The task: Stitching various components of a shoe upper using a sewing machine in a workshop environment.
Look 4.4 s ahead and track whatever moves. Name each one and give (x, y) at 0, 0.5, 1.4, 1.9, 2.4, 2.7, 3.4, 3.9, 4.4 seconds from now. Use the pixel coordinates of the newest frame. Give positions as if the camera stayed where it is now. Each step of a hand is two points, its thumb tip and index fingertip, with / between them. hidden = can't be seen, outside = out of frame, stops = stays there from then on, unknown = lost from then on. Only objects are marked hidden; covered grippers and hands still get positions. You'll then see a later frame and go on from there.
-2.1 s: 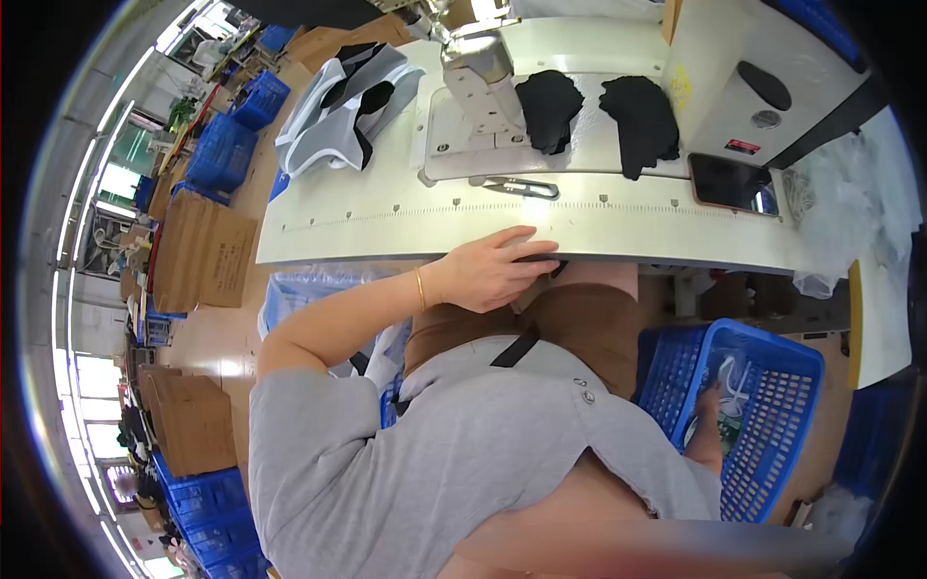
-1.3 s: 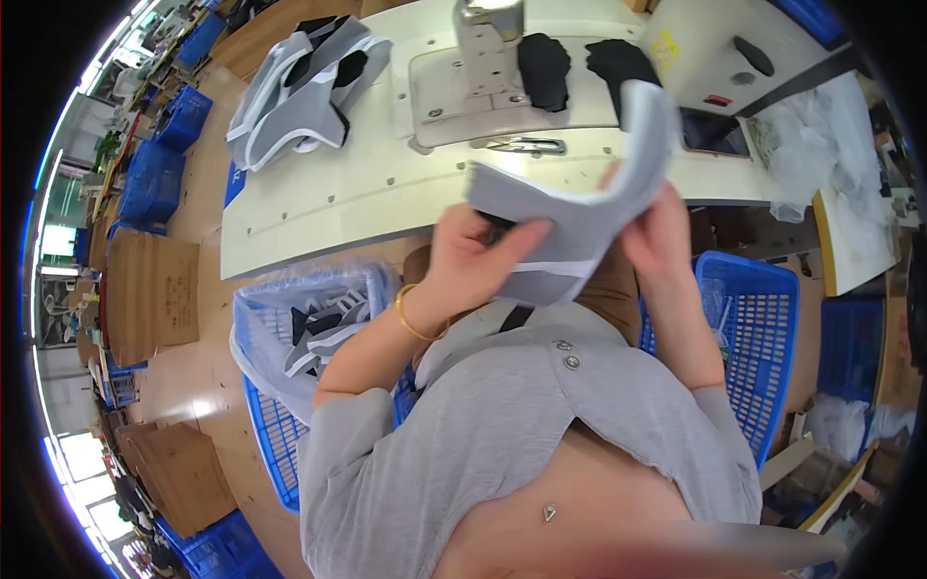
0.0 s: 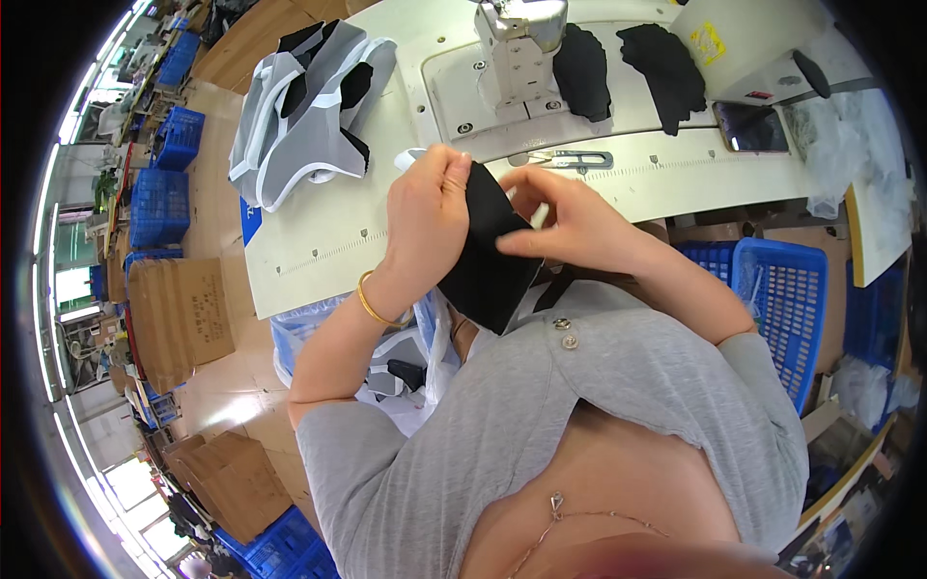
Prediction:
gray shoe upper with white trim and black lining: (490, 253) (494, 235) (547, 217) (565, 218) (564, 219) (558, 215) (542, 214) (538, 212) (527, 180)
metal thread snips: (574, 159) (547, 160) (679, 75) (592, 152) (587, 149) (583, 161) (583, 166) (580, 170) (586, 126)
left hand: (466, 159)/(459, 177) (470, 163)/(473, 174) (496, 147)/(498, 145) (509, 150)/(526, 147) (514, 155)/(524, 149) (510, 146)/(517, 142) (485, 140)/(493, 137) (489, 140)/(491, 138) (487, 83)/(488, 83)
right hand: (509, 207)/(519, 207) (555, 178)/(555, 160) (674, 83)/(683, 73) (568, 172)/(578, 173) (561, 165)/(570, 168) (576, 163)/(582, 147) (544, 183)/(551, 167) (544, 177)/(547, 171) (545, 130)/(553, 138)

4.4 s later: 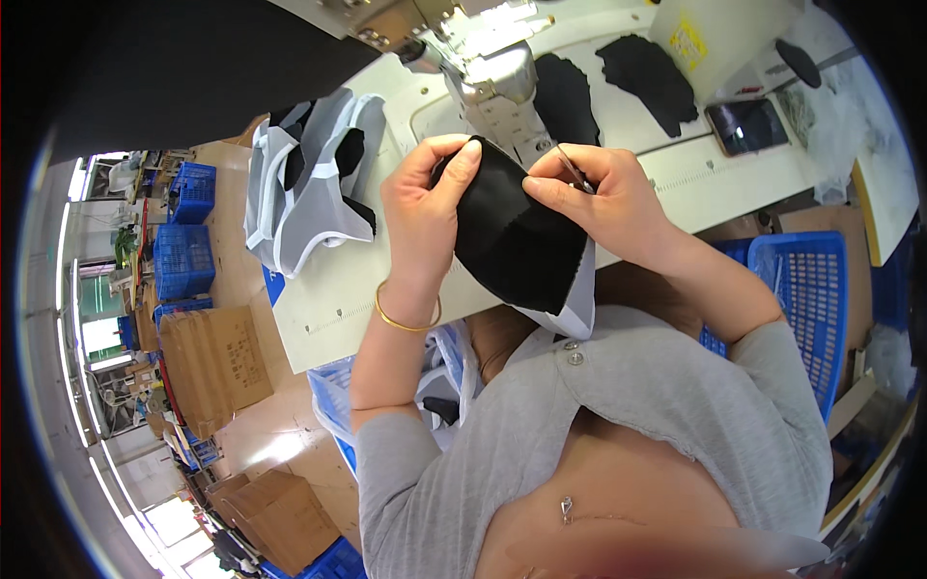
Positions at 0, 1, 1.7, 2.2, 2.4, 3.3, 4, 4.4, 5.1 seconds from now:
gray shoe upper with white trim and black lining: (521, 239) (486, 181) (500, 196) (504, 198) (505, 199) (501, 201) (494, 184) (487, 164) (461, 148)
metal thread snips: (574, 171) (549, 93) (554, 118) (563, 131) (564, 134) (557, 147) (542, 121) (529, 96) (532, 86)
left hand: (468, 146)/(470, 145) (442, 73)/(439, 56) (466, 142)/(482, 107) (475, 133)/(488, 113) (477, 133)/(487, 114) (477, 142)/(482, 122) (460, 120)/(474, 102) (451, 114)/(456, 88) (401, 118)/(398, 115)
right hand: (532, 187)/(543, 189) (499, 111)/(512, 125) (507, 134)/(504, 128) (517, 147)/(508, 135) (519, 149)/(510, 137) (514, 161)/(512, 147) (510, 136)/(521, 135) (497, 113)/(498, 102) (499, 97)/(520, 96)

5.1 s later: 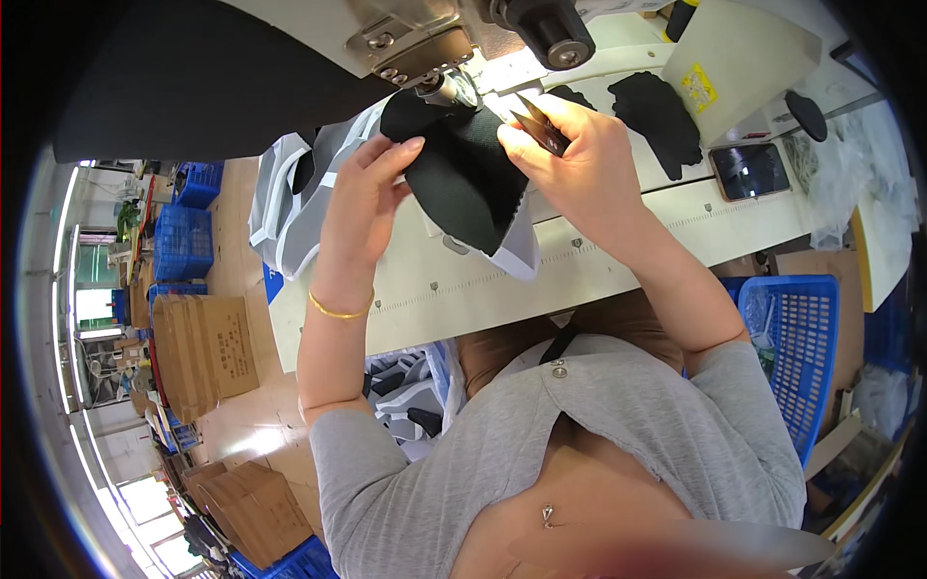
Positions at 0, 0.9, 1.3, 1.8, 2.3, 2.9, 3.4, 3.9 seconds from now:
gray shoe upper with white trim and black lining: (466, 181) (503, 289) (509, 292) (500, 294) (523, 262) (511, 268) (508, 291) (511, 288)
metal thread snips: (540, 127) (590, 263) (623, 218) (572, 241) (595, 113) (624, 120) (541, 216) (545, 214)
left hand: (413, 144)/(410, 140) (488, 259)/(484, 219) (485, 268)/(489, 245) (476, 277)/(485, 275) (476, 236)/(475, 235) (474, 239)/(473, 242) (466, 245)/(481, 248) (477, 245)/(485, 245)
right hand: (507, 136)/(528, 136) (543, 265)/(550, 233) (597, 221)/(594, 190) (539, 252)/(543, 253) (579, 124)/(589, 106) (592, 116)/(597, 103) (511, 243)/(516, 236) (512, 237)/(516, 235)

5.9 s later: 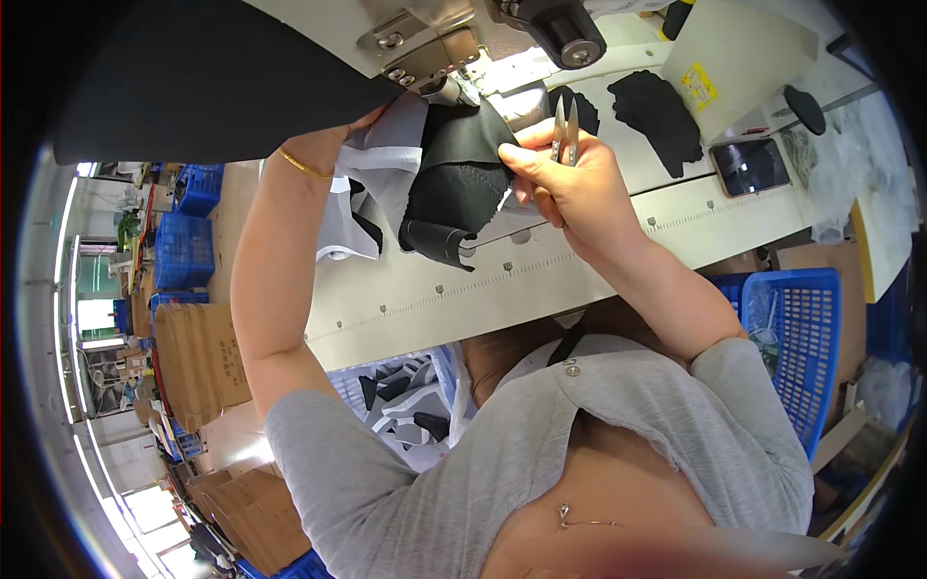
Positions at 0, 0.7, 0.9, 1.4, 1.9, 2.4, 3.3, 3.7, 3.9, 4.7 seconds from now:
gray shoe upper with white trim and black lining: (442, 174) (433, 164) (453, 157) (484, 189) (487, 197) (479, 144) (480, 204) (480, 206) (479, 208) (427, 152)
metal thread snips: (565, 133) (533, 137) (546, 139) (544, 155) (547, 163) (548, 167) (531, 148) (527, 146) (520, 148) (513, 194)
left hand: (432, 86)/(434, 69) (352, 113)/(341, 94) (380, 120)/(367, 99) (470, 176)/(484, 139) (479, 177)/(489, 137) (484, 183)/(493, 153) (460, 153)/(482, 135) (447, 154)/(475, 124) (443, 153)/(468, 121) (423, 92)/(427, 75)
right hand: (504, 152)/(512, 151) (476, 159)/(488, 159) (487, 157)/(499, 153) (496, 172)/(486, 165) (500, 175)/(491, 178) (504, 177)/(492, 178) (486, 164)/(475, 163) (483, 162)/(466, 149) (479, 164)/(461, 143) (486, 209)/(455, 201)

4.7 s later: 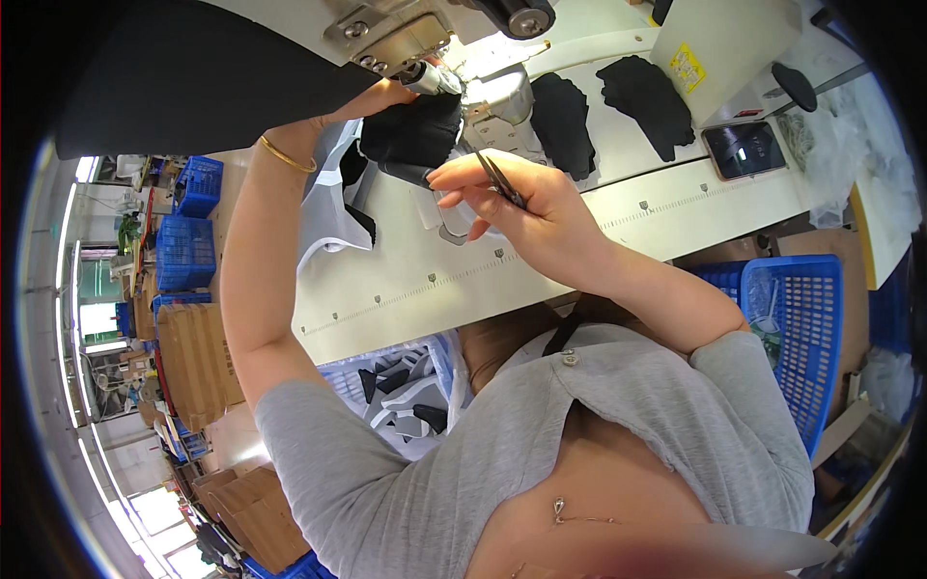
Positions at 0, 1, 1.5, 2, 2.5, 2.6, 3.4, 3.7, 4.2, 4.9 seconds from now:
gray shoe upper with white trim and black lining: (416, 142) (482, 296) (480, 257) (510, 281) (515, 295) (515, 296) (494, 281) (478, 225) (468, 207) (466, 208)
metal thread snips: (497, 177) (514, 199) (532, 198) (562, 263) (546, 249) (544, 251) (553, 218) (555, 146) (558, 116) (548, 132)
left hand: (409, 82)/(413, 65) (432, 241)/(435, 237) (458, 219)/(458, 210) (456, 230)/(467, 238) (480, 269)/(472, 260) (482, 267)/(474, 257) (455, 215)/(458, 203) (438, 126)/(443, 116) (439, 91)/(425, 72) (441, 115)/(428, 117)
right hand: (470, 193)/(439, 187) (507, 241)/(504, 226) (504, 251)/(487, 210) (526, 259)/(499, 255) (511, 268)/(508, 252) (510, 273)/(507, 255) (511, 240)/(515, 230) (503, 166)/(509, 171) (502, 134)/(508, 141) (495, 137)/(506, 146)

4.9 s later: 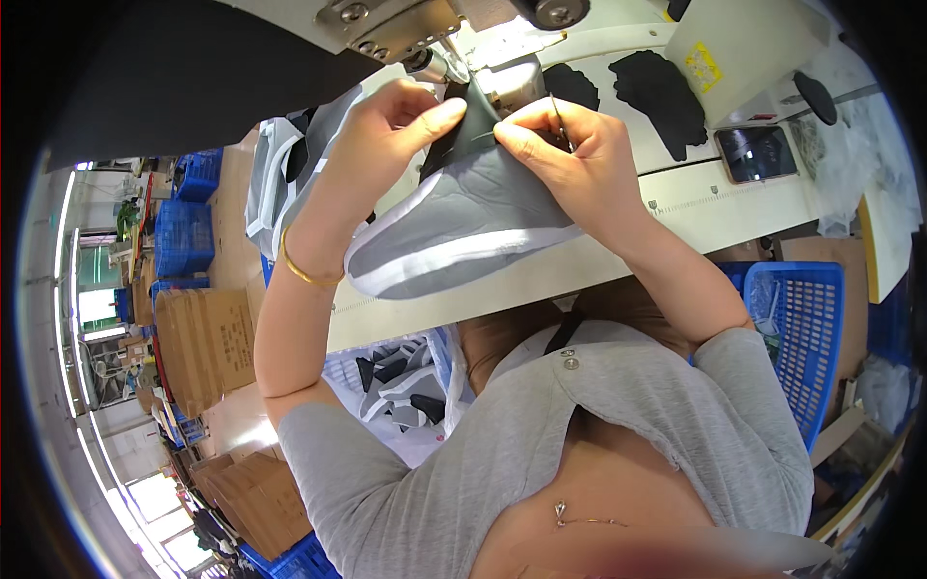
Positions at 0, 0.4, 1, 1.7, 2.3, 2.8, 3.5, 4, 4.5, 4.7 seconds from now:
gray shoe upper with white trim and black lining: (471, 203) (469, 194) (463, 172) (484, 177) (505, 183) (500, 179) (497, 169) (457, 156) (399, 197) (442, 268)
metal thread snips: (561, 127) (559, 121) (562, 122) (577, 129) (580, 136) (569, 112) (570, 103) (577, 113) (564, 193) (522, 266)
left hand: (447, 105)/(434, 106) (447, 115)/(447, 124) (386, 125)/(378, 112) (465, 120)/(468, 103) (479, 122)/(484, 111) (469, 120)/(474, 99) (468, 127)/(471, 99) (478, 214)/(433, 186) (399, 240)/(396, 218) (402, 237)/(419, 240)
right hand: (504, 131)/(516, 140) (501, 129)/(509, 139) (509, 129)/(510, 133) (520, 139)/(520, 146) (522, 142)/(518, 149) (508, 123)/(504, 130) (513, 114)/(513, 125) (519, 124)/(517, 132) (516, 236)/(486, 193) (508, 304)/(491, 260)

